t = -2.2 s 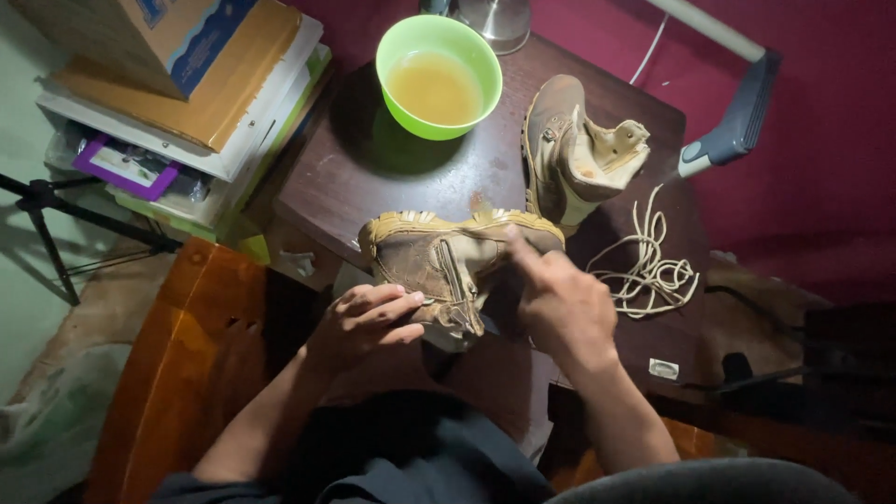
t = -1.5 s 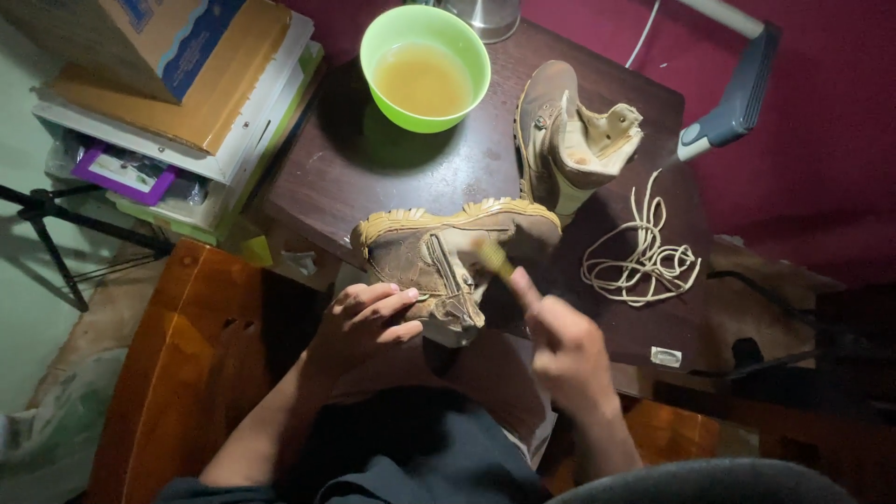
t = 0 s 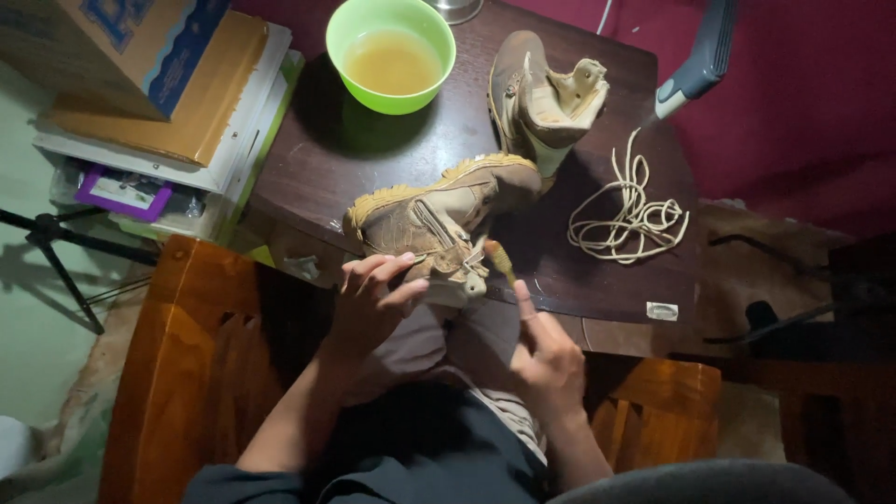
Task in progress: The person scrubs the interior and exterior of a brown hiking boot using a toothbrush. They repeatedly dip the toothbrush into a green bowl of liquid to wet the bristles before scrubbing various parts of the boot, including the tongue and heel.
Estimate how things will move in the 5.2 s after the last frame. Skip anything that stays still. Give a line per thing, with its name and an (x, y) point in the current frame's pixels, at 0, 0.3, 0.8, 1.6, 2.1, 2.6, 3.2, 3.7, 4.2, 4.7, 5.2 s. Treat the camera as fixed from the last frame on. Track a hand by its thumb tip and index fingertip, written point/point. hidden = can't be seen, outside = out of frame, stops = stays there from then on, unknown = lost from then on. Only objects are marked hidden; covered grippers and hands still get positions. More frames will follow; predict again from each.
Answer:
brown hiking boot: (437, 221) (440, 222) (442, 220) (449, 229) (451, 214) (446, 206) (450, 194) (438, 180) (443, 198) (446, 203) (455, 202)
yellow toothbrush: (508, 273) (437, 299) (493, 249) (531, 201) (524, 211) (510, 224) (484, 209) (492, 206) (477, 220) (472, 216) (472, 206)
left hand: (417, 280)/(423, 283) (410, 287)/(405, 283) (412, 286)/(417, 294) (424, 303)/(424, 311) (425, 286)/(431, 270) (413, 271)/(401, 235) (401, 234)/(394, 214) (385, 237)/(348, 147) (403, 183)/(398, 188) (416, 159)/(425, 163) (422, 189)/(425, 153)
right hand: (528, 347)/(519, 286) (466, 363)/(453, 306) (540, 340)/(509, 253) (558, 265)/(540, 207) (556, 277)/(536, 214) (549, 266)/(519, 226) (530, 262)/(492, 213) (532, 251)/(499, 207) (516, 273)/(487, 230) (514, 265)/(481, 225) (507, 258)/(481, 213)

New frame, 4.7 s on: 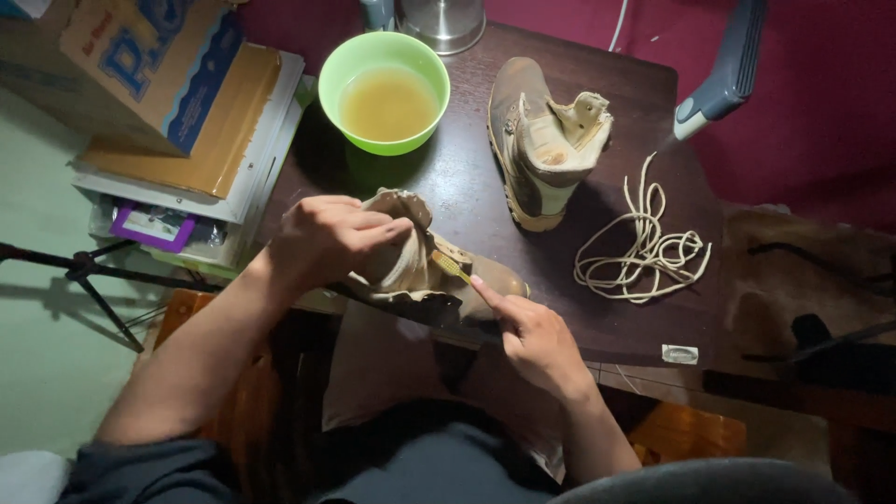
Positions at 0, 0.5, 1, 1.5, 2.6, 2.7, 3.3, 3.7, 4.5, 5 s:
brown hiking boot: (427, 269) (438, 265) (442, 264) (444, 262) (439, 259) (440, 257) (441, 259) (433, 255) (439, 257) (428, 251)
yellow toothbrush: (461, 272) (464, 258) (461, 257) (459, 229) (482, 244) (442, 282) (434, 249) (459, 249) (447, 264) (481, 209)
left hand: (394, 226)/(405, 228) (403, 254)/(405, 217) (401, 246)/(394, 197) (399, 246)/(393, 184) (394, 240)/(375, 178) (396, 243)/(375, 182) (409, 240)/(391, 168) (400, 234)/(385, 181) (403, 228)/(390, 171) (392, 236)/(407, 221)
right hand: (506, 322)/(470, 282) (501, 312)/(473, 266) (481, 345)/(465, 264) (484, 296)/(471, 237) (507, 305)/(494, 253) (469, 353)/(459, 291) (470, 307)/(445, 258) (487, 294)/(469, 256) (478, 316)/(460, 276) (507, 276)/(495, 222)

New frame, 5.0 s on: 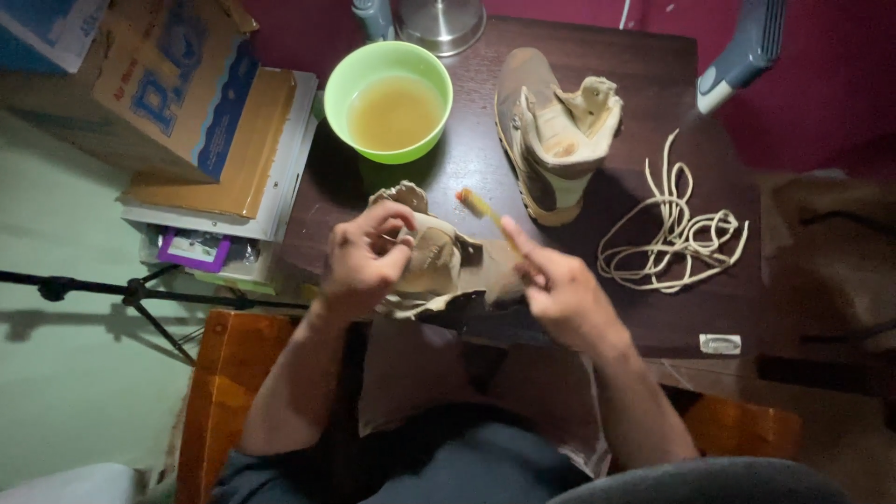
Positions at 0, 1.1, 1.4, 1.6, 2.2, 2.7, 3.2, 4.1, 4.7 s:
yellow toothbrush: (490, 214) (417, 100) (418, 104) (420, 100) (414, 109) (417, 101) (420, 98) (425, 98) (413, 84)
left hand: (405, 249)/(417, 234) (443, 250)/(433, 239) (445, 249)/(431, 239) (446, 249)/(431, 239) (446, 247)/(433, 237) (450, 243)/(434, 234) (444, 240)/(432, 238) (430, 249)/(436, 232) (432, 250)/(438, 231)
right hand: (523, 279)/(506, 225) (440, 98)/(442, 107) (444, 92)/(443, 101) (444, 93)/(443, 107) (438, 99)/(436, 109) (442, 100)/(440, 102) (464, 132)/(454, 123) (465, 139)/(445, 107) (468, 145)/(433, 103)

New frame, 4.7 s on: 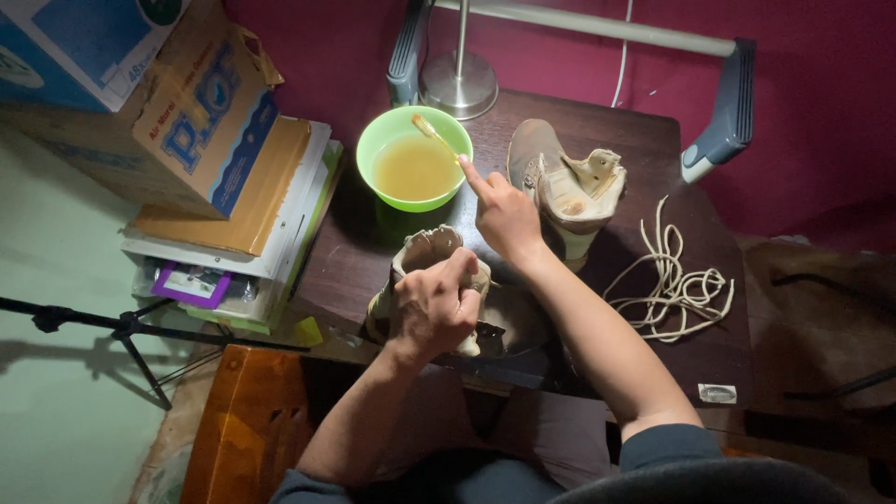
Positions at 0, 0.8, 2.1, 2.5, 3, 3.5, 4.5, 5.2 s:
yellow toothbrush: (444, 143) (441, 163) (451, 160) (448, 162) (517, 237) (480, 294) (515, 262) (498, 278)
left hand: (465, 291)/(471, 274) (468, 290)/(473, 277) (436, 306)/(487, 316) (449, 294)/(476, 283) (442, 272)/(445, 239) (442, 276)/(451, 243) (449, 269)/(455, 235) (455, 283)/(463, 253)
right hand: (489, 198)/(461, 159) (483, 209)/(456, 175) (474, 188)/(474, 184) (466, 188)/(467, 187) (541, 264)/(516, 229) (514, 327)/(489, 296) (542, 309)/(523, 263) (527, 329)/(504, 279)

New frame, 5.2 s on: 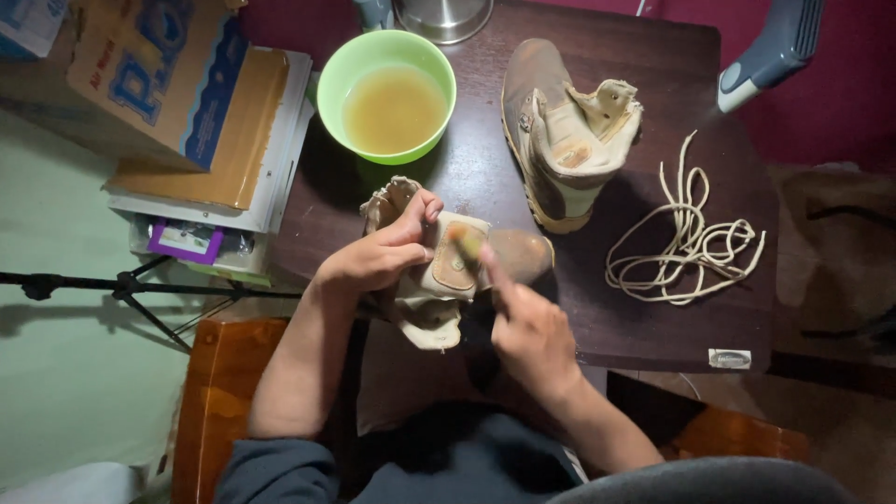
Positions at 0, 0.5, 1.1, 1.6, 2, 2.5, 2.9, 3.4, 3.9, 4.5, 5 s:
yellow toothbrush: (477, 249) (480, 230) (463, 293) (464, 284) (475, 293) (482, 274) (486, 286) (497, 263) (523, 238) (490, 263) (497, 297)
left hand: (426, 258)/(434, 222) (435, 260)/(440, 220) (434, 271)/(430, 240) (437, 266)/(433, 240) (441, 272)/(436, 242) (442, 265)/(442, 240) (443, 264)/(437, 235) (447, 265)/(440, 237) (444, 271)/(442, 242) stops
right hand: (510, 307)/(484, 251) (510, 290)/(481, 230) (504, 364)/(469, 293) (501, 339)/(468, 286) (507, 345)/(478, 291) (515, 340)/(492, 274) (518, 358)/(497, 287) (527, 321)/(505, 265) (546, 293)/(530, 238) (521, 315)/(494, 266) (550, 371)/(510, 296)

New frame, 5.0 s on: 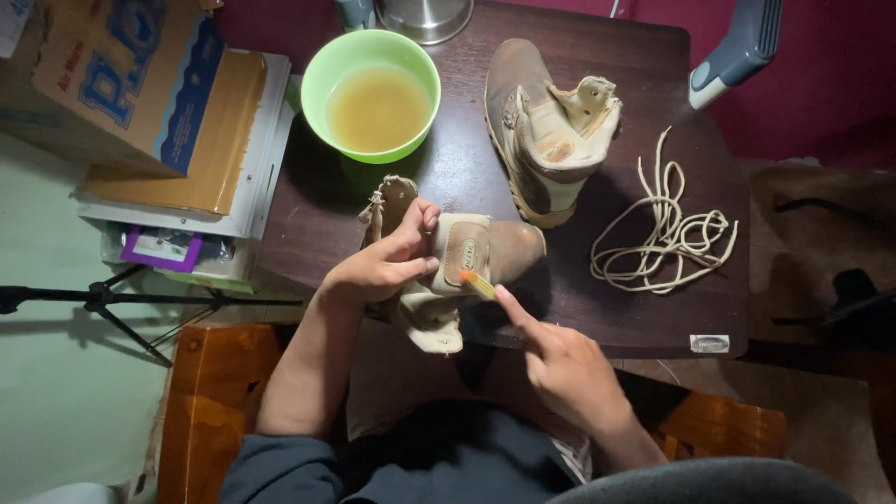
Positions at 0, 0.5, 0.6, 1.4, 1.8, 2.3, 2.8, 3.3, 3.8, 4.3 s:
yellow toothbrush: (486, 288) (475, 242) (473, 267) (491, 266) (469, 290) (489, 252) (518, 225) (473, 243) (460, 252) (516, 222)
left hand: (434, 265)/(432, 232) (441, 265)/(437, 233) (439, 266)/(435, 231) (439, 266)/(435, 231) (441, 263)/(438, 223) (441, 269)/(438, 229) (438, 276)/(434, 238) (447, 275)/(470, 184) (432, 270)/(441, 171) (436, 281)/(441, 184)
right hand: (540, 359)/(498, 287) (513, 298)/(486, 247) (518, 323)/(479, 269) (539, 314)/(501, 264) (528, 327)/(476, 288) (534, 313)/(502, 252) (557, 291)/(525, 223) (518, 297)/(485, 247) (513, 310)/(470, 251) (538, 266)/(519, 217)

